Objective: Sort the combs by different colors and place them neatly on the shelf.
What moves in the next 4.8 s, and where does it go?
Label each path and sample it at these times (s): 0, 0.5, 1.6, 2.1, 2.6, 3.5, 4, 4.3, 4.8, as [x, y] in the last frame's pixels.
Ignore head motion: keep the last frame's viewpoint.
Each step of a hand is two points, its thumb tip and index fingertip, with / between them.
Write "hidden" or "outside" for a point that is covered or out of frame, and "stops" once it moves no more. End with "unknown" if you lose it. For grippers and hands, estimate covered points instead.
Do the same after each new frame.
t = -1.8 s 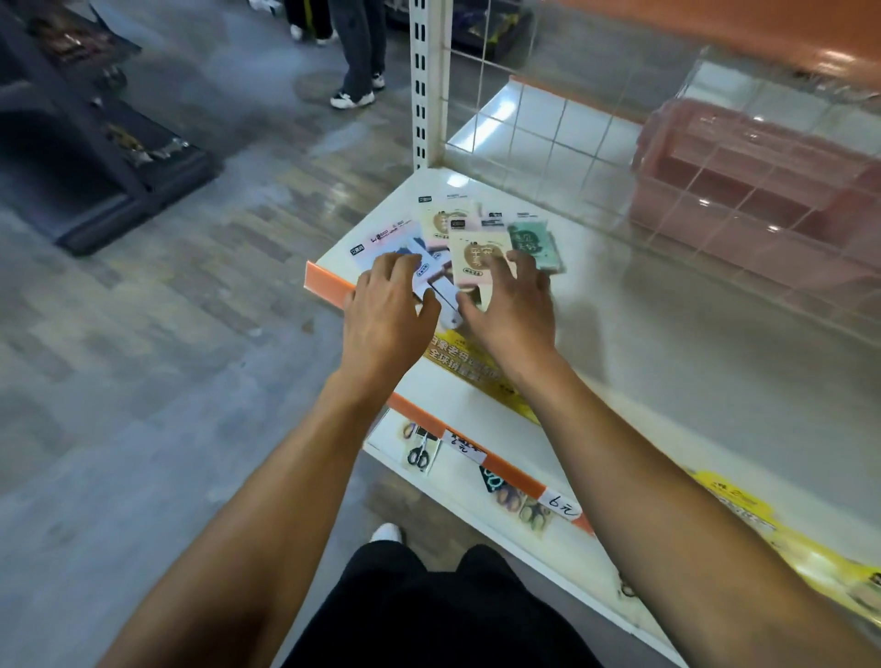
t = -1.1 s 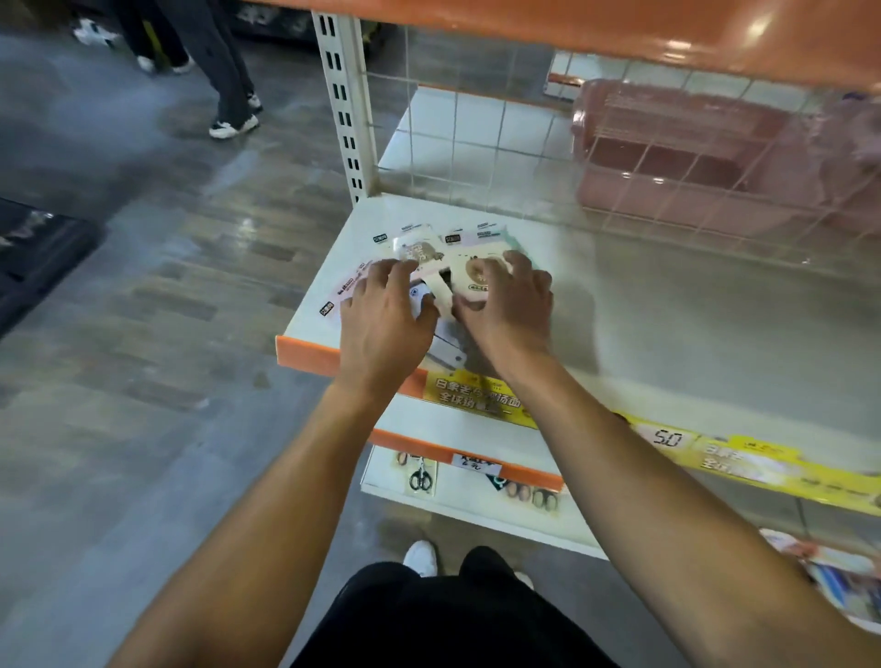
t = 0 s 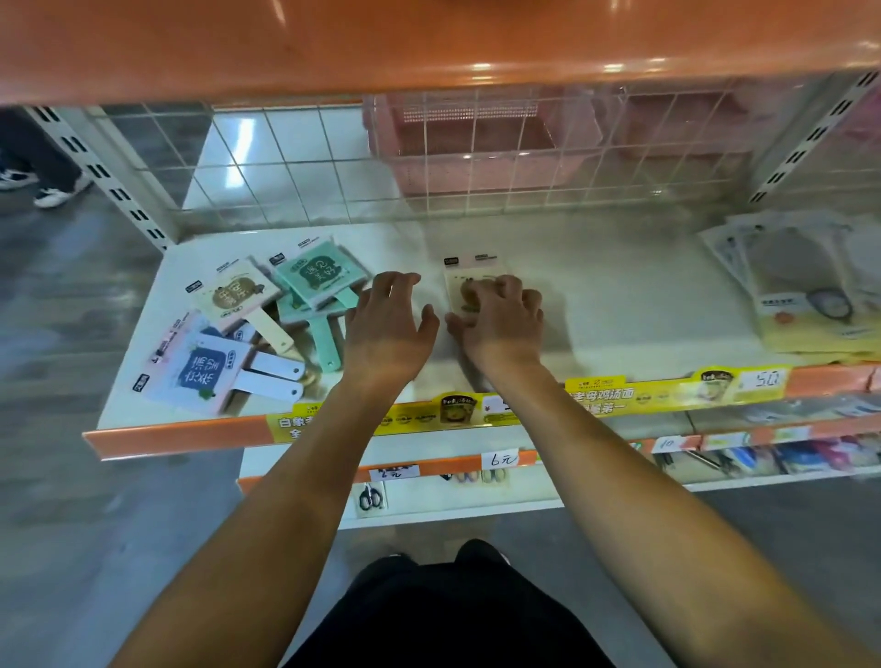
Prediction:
cream packaged paddle comb: [474, 288] [487, 291] [504, 302] [502, 301] [511, 306] stops
cream packaged paddle comb: [237, 295] [237, 295] [237, 295] [237, 295] [237, 295] [228, 293] [227, 293] [235, 288] [389, 264]
left hand: [425, 306]/[413, 277] [472, 321]/[482, 314] [496, 340]/[497, 325] [488, 331]/[485, 309] [311, 341]/[285, 318] [173, 360]/[152, 335] [161, 366]/[135, 343] [178, 351]/[156, 322] [335, 309]/[318, 279]
right hand: [450, 312]/[469, 297] [504, 310]/[491, 298] [526, 332]/[508, 308] [518, 327]/[511, 307] [337, 324]/[342, 288] [204, 331]/[215, 297] [197, 328]/[213, 297] [211, 321]/[225, 290] [365, 294]/[385, 267]

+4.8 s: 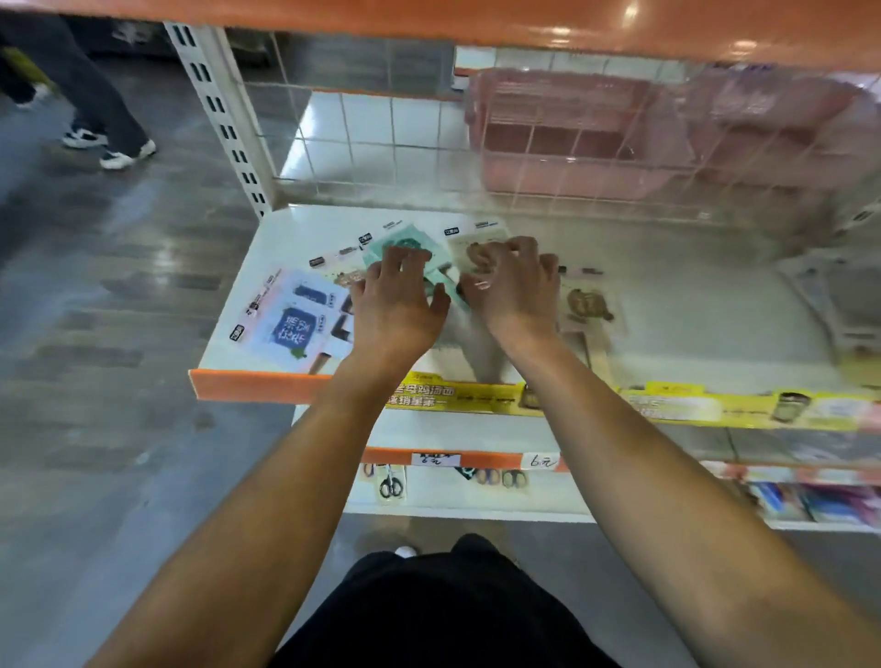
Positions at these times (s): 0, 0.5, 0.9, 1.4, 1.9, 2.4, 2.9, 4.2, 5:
cream packaged paddle comb: [588, 306] [588, 306] [588, 306] [579, 293] [581, 293] [587, 295] [615, 296] [621, 307] [621, 307]
cream packaged paddle comb: [480, 252] [515, 280] [511, 288] [514, 282] [522, 288] [528, 291] [555, 290] [557, 303] [557, 303]
left hand: [438, 286]/[423, 256] [482, 292]/[473, 263] [480, 297]/[473, 268] [533, 307]/[530, 289] [538, 321]/[536, 319] [545, 323]/[545, 320] [579, 322]/[572, 319] [371, 282]/[356, 262] [365, 274]/[350, 253]
right hand: [464, 276]/[483, 254] [497, 297]/[518, 281] [493, 305]/[516, 295] [578, 311]/[567, 300] [579, 303]/[568, 300] [585, 309]/[573, 301] [610, 310]/[597, 304] [393, 279]/[409, 245] [393, 279]/[407, 249]

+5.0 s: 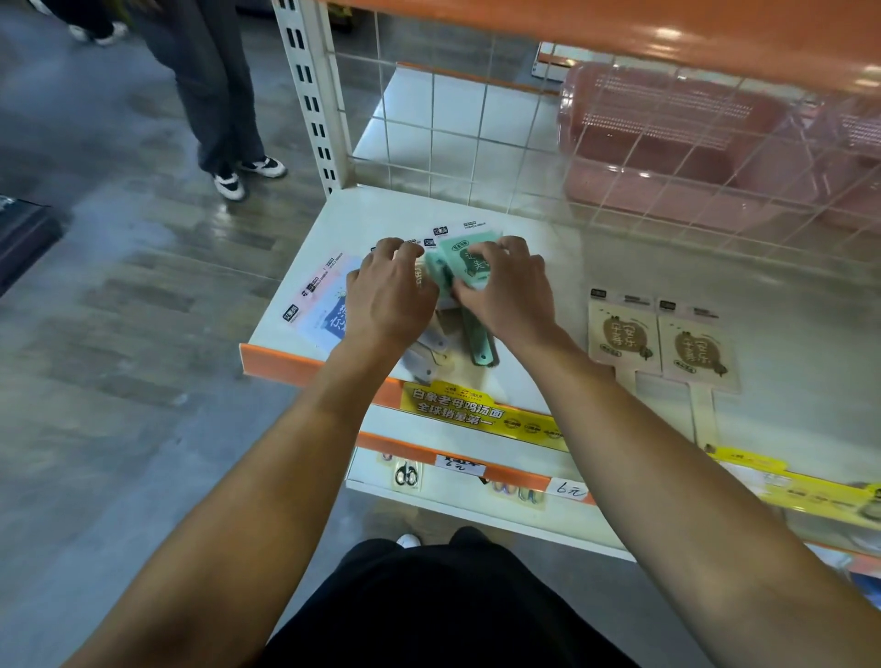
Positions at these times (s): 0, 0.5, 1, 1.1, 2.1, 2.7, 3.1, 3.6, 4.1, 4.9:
cream packaged paddle comb: [698, 354] [698, 354] [698, 354] [698, 354] [698, 354] [698, 354] [694, 352] [685, 345] stops
mint green packaged paddle comb: [472, 256] [519, 265] [539, 291] [539, 296] [547, 307] stops
left hand: [428, 274]/[415, 248] [465, 288]/[456, 258] [489, 296]/[483, 270] [488, 296]/[482, 270] [561, 324]/[557, 295] [572, 349]/[565, 328] [580, 354]/[568, 329] [590, 355]/[567, 326] [585, 346]/[567, 323] [582, 358]/[578, 333]
right hand: [455, 283]/[474, 251] [495, 282]/[521, 264] [518, 302]/[550, 293] [516, 303]/[548, 298] [604, 330]/[616, 312] [631, 352]/[635, 330] [622, 355]/[629, 328] [642, 367]/[650, 343] [652, 363]/[649, 338] [642, 370]/[643, 343]

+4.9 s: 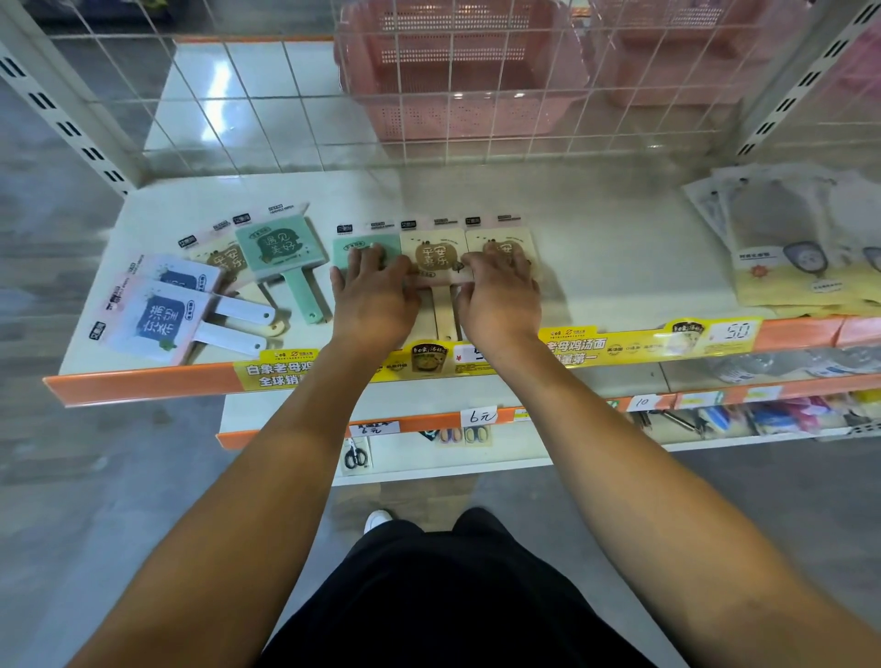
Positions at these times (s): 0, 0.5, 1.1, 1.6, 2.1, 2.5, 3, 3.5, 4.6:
light blue packaged paddle comb: [160, 318] [160, 318] [160, 318] [160, 318] [160, 318] [160, 318] [160, 318] [155, 315] [206, 257]
left hand: [411, 289]/[406, 267] [413, 290]/[408, 268] [413, 289]/[409, 266] [422, 294]/[411, 262] [425, 288]/[405, 247] [371, 289]/[344, 255] [204, 317]/[170, 293] [70, 321]/[47, 293] [132, 278]/[110, 247]
right hand: [468, 284]/[467, 260] [461, 283]/[472, 248] [456, 291]/[466, 255] [460, 291]/[467, 255] [454, 289]/[463, 248] [400, 287]/[406, 248] [249, 306]/[259, 264] [135, 340]/[136, 296] [181, 288]/[194, 241]

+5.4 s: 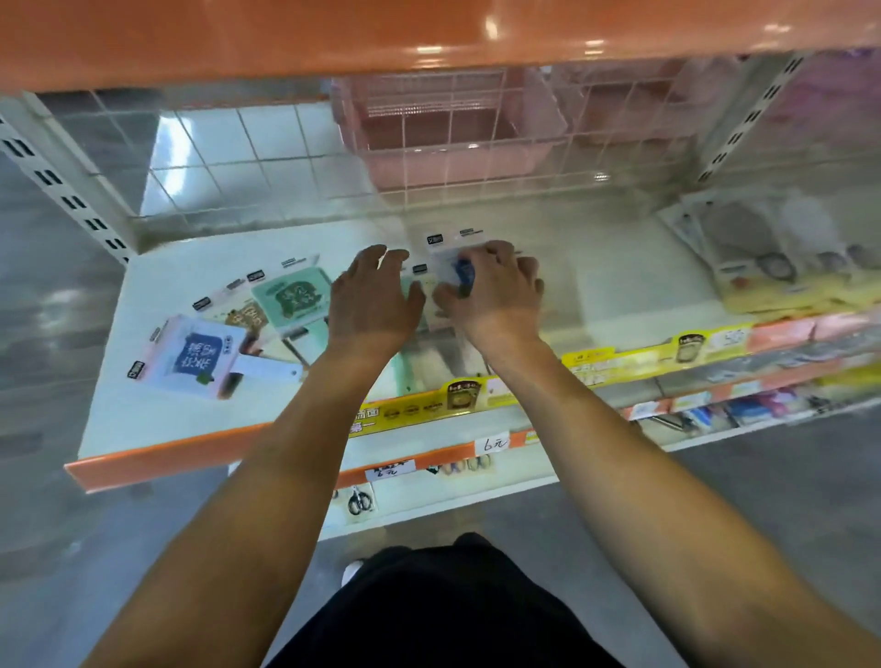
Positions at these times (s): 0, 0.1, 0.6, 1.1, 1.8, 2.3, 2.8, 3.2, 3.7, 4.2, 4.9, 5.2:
light blue packaged paddle comb: [463, 269] [475, 268] [497, 274] [502, 277] [509, 282] stops
light blue packaged paddle comb: [200, 355] [200, 355] [200, 355] [200, 355] [200, 355] [200, 355] [200, 355] [200, 355] [200, 355] [191, 356] [188, 357] [181, 333]
left hand: [414, 283]/[401, 252] [428, 280]/[416, 251] [448, 282]/[437, 253] [469, 293]/[463, 263] [501, 311]/[494, 282] [501, 309]/[494, 287] [464, 313]/[454, 272] [344, 320]/[326, 285] [210, 358]/[180, 326] [139, 388]/[109, 361] [115, 380]/[91, 358] [112, 373]/[88, 345]
right hand: [441, 290]/[463, 263] [456, 286]/[478, 261] [477, 286]/[501, 264] [505, 282]/[516, 259] [544, 300]/[532, 277] [546, 304]/[536, 282] [508, 292]/[505, 260] [384, 302]/[378, 270] [246, 340]/[250, 301] [175, 388]/[181, 336] [187, 399]/[171, 358] [165, 370]/[170, 328]

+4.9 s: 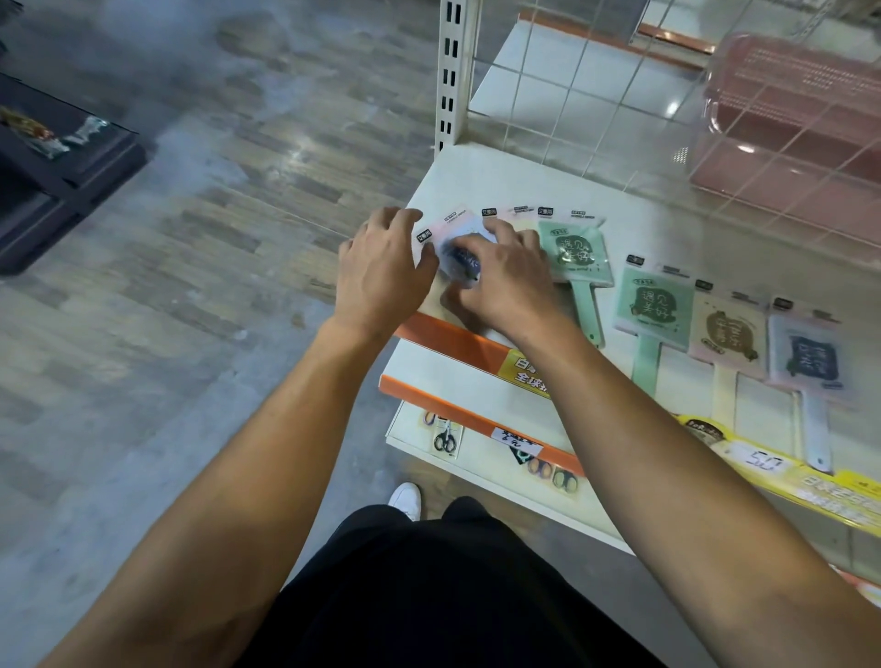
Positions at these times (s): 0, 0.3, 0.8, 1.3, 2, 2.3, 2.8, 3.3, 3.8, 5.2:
light blue packaged paddle comb: [464, 253] [479, 232] [609, 247] [720, 296] [718, 319] [733, 328] [739, 327] [759, 332] [758, 329] [742, 332]
left hand: [426, 245]/[413, 217] [431, 238]/[422, 205] [559, 245]/[554, 209] [651, 270]/[651, 237] [682, 297]/[683, 267] [722, 333]/[728, 299] [734, 353]/[731, 333] [768, 369]/[748, 346] [766, 365]/[757, 339] [531, 267]/[523, 234]
right hand: [454, 289]/[456, 248] [462, 257]/[477, 223] [587, 266]/[616, 238] [691, 308]/[722, 301] [711, 323]/[730, 316] [758, 358]/[771, 343] [775, 371]/[793, 347] [781, 376]/[799, 349] [783, 375]/[802, 348] [558, 269]/[585, 243]

